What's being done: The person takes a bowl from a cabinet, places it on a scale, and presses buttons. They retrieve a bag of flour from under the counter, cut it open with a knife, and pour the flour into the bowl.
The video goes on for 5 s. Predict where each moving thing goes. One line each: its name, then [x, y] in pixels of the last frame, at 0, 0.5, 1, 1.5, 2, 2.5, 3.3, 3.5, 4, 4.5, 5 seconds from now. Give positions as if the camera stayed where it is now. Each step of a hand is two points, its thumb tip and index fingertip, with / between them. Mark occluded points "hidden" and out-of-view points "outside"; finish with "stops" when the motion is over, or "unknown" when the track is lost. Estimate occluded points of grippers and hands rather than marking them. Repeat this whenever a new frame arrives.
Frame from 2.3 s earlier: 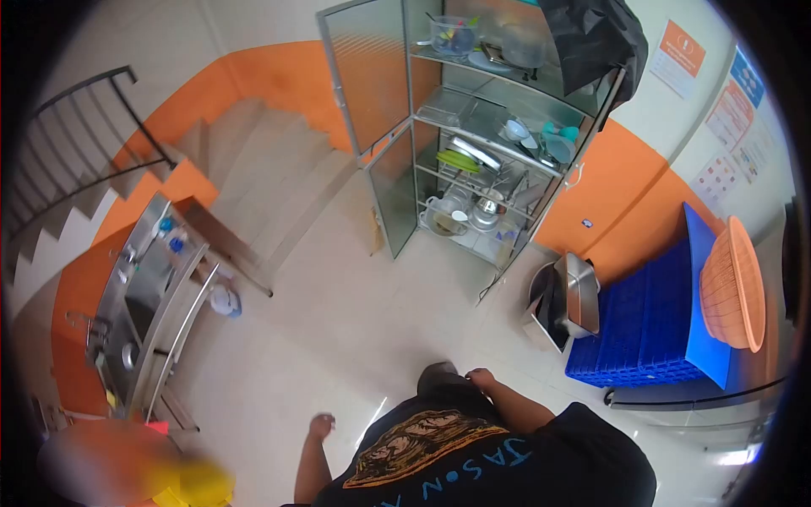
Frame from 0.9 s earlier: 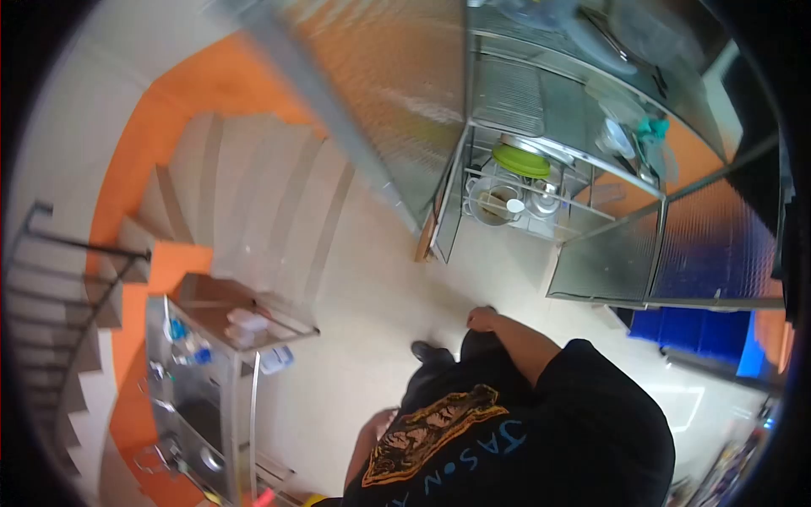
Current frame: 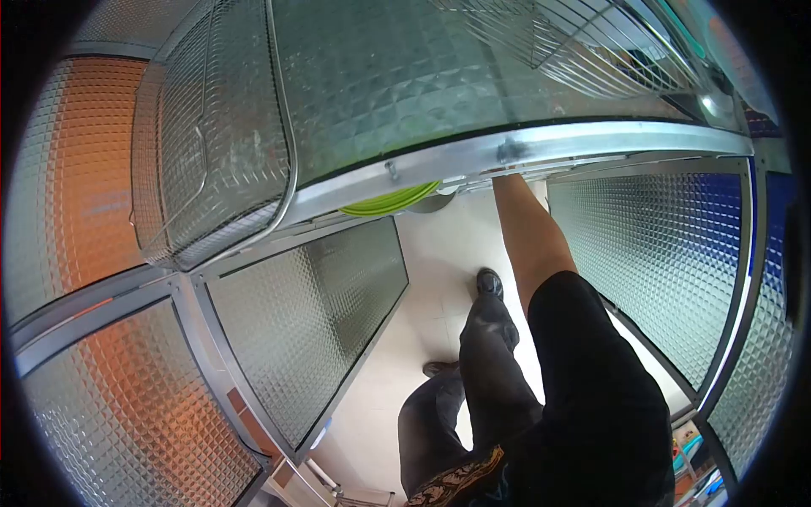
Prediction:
round steel bowl: hidden hidden [503, 344] [509, 495] [644, 484] [703, 450] [733, 423] [749, 413] [758, 409] hidden hidden
yellow-handled knife: hidden hidden hidden hidden [717, 485] [717, 485] [717, 485] [717, 485] hidden [696, 495] [707, 485]
left hand: [402, 445]/[409, 445] [397, 453]/[403, 452] [380, 469]/[387, 462] [487, 505]/[488, 493] [640, 502]/[650, 489] [705, 456]/[706, 446] [742, 420]/[738, 420] [751, 416]/[747, 417] unknown
right hand: [491, 130]/[488, 129] [504, 145]/[498, 138] [516, 359]/[511, 352] outside [645, 496]/[646, 491] [692, 481]/[686, 471] [715, 464]/[715, 458] [717, 464]/[715, 462] unknown

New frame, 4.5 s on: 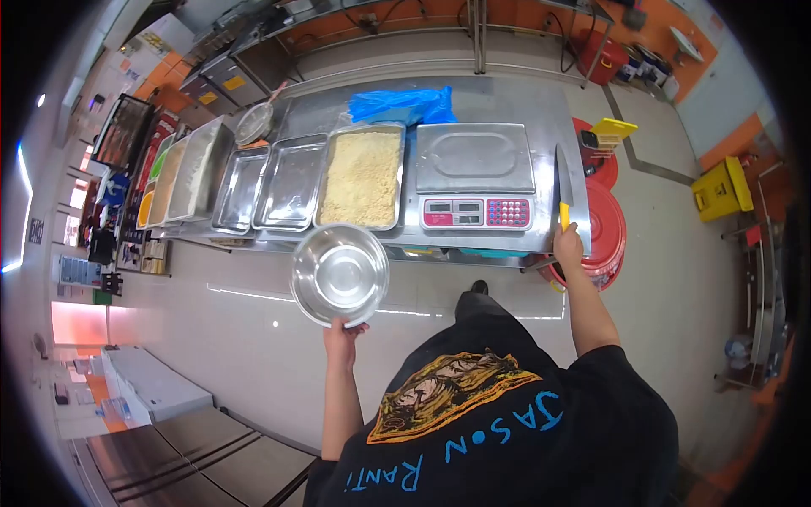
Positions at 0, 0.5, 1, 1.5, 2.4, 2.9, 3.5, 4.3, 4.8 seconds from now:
round steel bowl: [340, 275] [399, 144] [468, 136] [470, 132] [447, 136] [462, 138] [469, 143] stops
yellow-handled knife: [563, 190] [536, 214] [539, 214] [539, 206] stops
left hand: [344, 317]/[349, 310] [389, 180]/[396, 182] [441, 153]/[445, 158] [445, 146]/[452, 154] [418, 150]/[424, 158] [433, 151]/[440, 157] [441, 157]/[446, 164] [413, 270]/[408, 278] [392, 344]/[387, 344]
right hand: [558, 224]/[568, 229] [523, 219]/[542, 212] [518, 234]/[535, 227] [493, 251]/[513, 226] [499, 234]/[523, 216] [500, 232]/[524, 218] [498, 231]/[523, 217] [510, 247]/[529, 218] [516, 239]/[527, 220]

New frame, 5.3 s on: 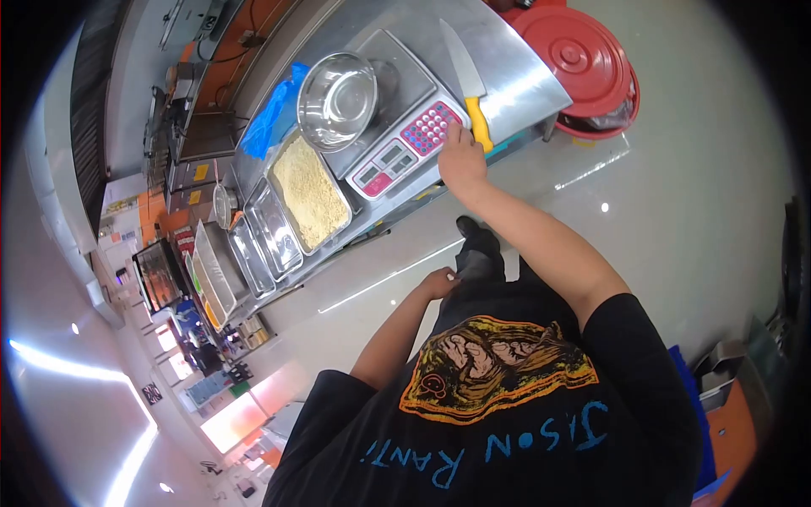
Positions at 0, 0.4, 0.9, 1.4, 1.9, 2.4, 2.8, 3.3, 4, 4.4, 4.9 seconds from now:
clear plastic flour bag: hidden hidden hidden hidden hidden hidden [491, 115] [518, 150] [549, 188] [342, 97] [301, 113]
left hand: [459, 282]/[453, 277] [459, 284]/[450, 278] [446, 280]/[434, 276] [436, 280]/[423, 280] [437, 283]/[426, 284] [452, 282]/[435, 272] [448, 252]/[416, 235] [447, 276]/[429, 257] [535, 238]/[548, 185] [362, 156]/[386, 140] [336, 129]/[363, 126]
right hand: [450, 151]/[455, 127] [462, 188]/[463, 174] [472, 215]/[472, 201] [458, 154]/[452, 119] [452, 148]/[453, 121] [472, 199]/[479, 207] [497, 142]/[511, 134] [521, 164]/[521, 162] [603, 218]/[575, 195] [329, 171]/[343, 83] [288, 128]/[296, 124]

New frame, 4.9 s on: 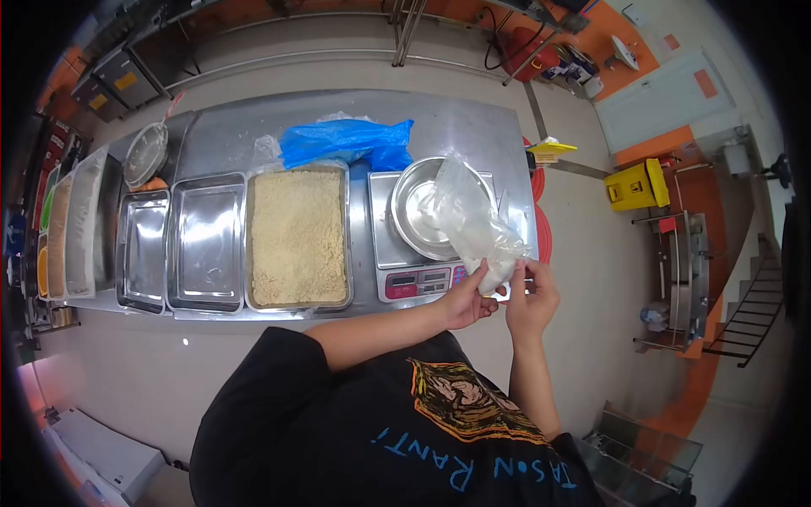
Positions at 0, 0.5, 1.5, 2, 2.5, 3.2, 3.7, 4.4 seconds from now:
clear plastic flour bag: [476, 226] [480, 206] [466, 199] [480, 195] [469, 158] [316, 208] [350, 226] [369, 224]
left hand: [480, 258]/[503, 276] [450, 316]/[460, 323] [373, 399]/[369, 404] [405, 427]/[398, 430] [395, 406]/[386, 402] [300, 278]/[289, 263] [342, 265]/[337, 242] [356, 271]/[354, 246]
right hand: [520, 264]/[520, 262] [520, 213]/[519, 210] [561, 208]/[559, 198] [577, 213]/[576, 206] [545, 192]/[543, 198] [356, 258]/[356, 257] [363, 287]/[360, 288] [349, 253]/[360, 242]

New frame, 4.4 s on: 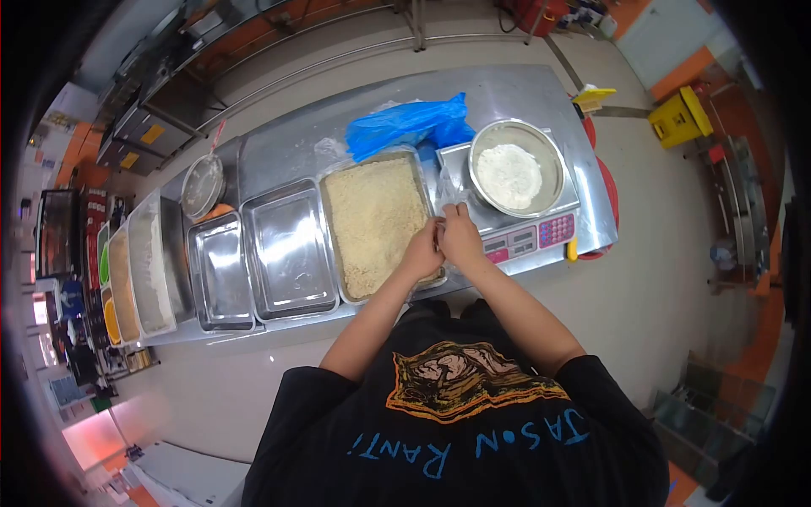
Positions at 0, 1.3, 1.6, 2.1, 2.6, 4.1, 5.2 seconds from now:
clear plastic flour bag: [447, 200] [434, 185] [438, 206] [446, 224] stops
black plastic sheet: hidden hidden hidden hidden hidden [414, 246] [384, 289]
left hand: [450, 244]/[442, 221] [439, 208]/[441, 189] [438, 218]/[445, 197] [466, 357]/[467, 347] [515, 400]/[506, 390] [429, 282]/[428, 278] [421, 290]/[404, 289]
right hand: [440, 227]/[448, 215] [433, 245]/[453, 225] [437, 256]/[454, 228] [528, 324]/[520, 321] [533, 332]/[537, 324] [433, 271]/[432, 262] [398, 283]/[395, 272]

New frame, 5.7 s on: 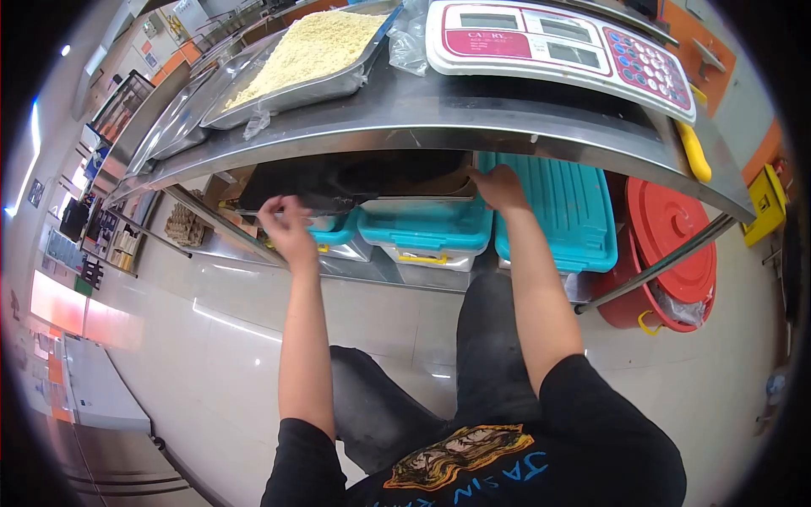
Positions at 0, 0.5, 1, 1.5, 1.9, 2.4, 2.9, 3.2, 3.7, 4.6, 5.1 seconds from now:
black plastic sheet: [329, 181] [329, 181] [428, 198] [443, 198] [417, 206] [410, 206] [404, 201] [392, 199] [361, 193] [351, 206] [357, 202]
deep steel pan of brown powder: [424, 184] [466, 192] [564, 195] [583, 203] [593, 202] [564, 192] stops
left hand: [295, 198]/[285, 197] [401, 267]/[391, 250] [338, 206]/[305, 179] [319, 189]/[320, 176] [276, 193]/[275, 191] [281, 178]/[269, 173] [300, 193]/[296, 194] [280, 146]/[287, 149] [215, 159]/[212, 161] [351, 283]/[353, 284] [401, 270]/[405, 267]
right hand: [473, 171]/[488, 174] [515, 139]/[514, 134] [582, 184]/[574, 175] [595, 207]/[591, 201] [640, 231]/[636, 231] [580, 218]/[586, 214] [504, 209]/[516, 206] [508, 207]/[514, 207] [473, 162]/[475, 159] [427, 252]/[427, 225] [433, 250]/[427, 231]

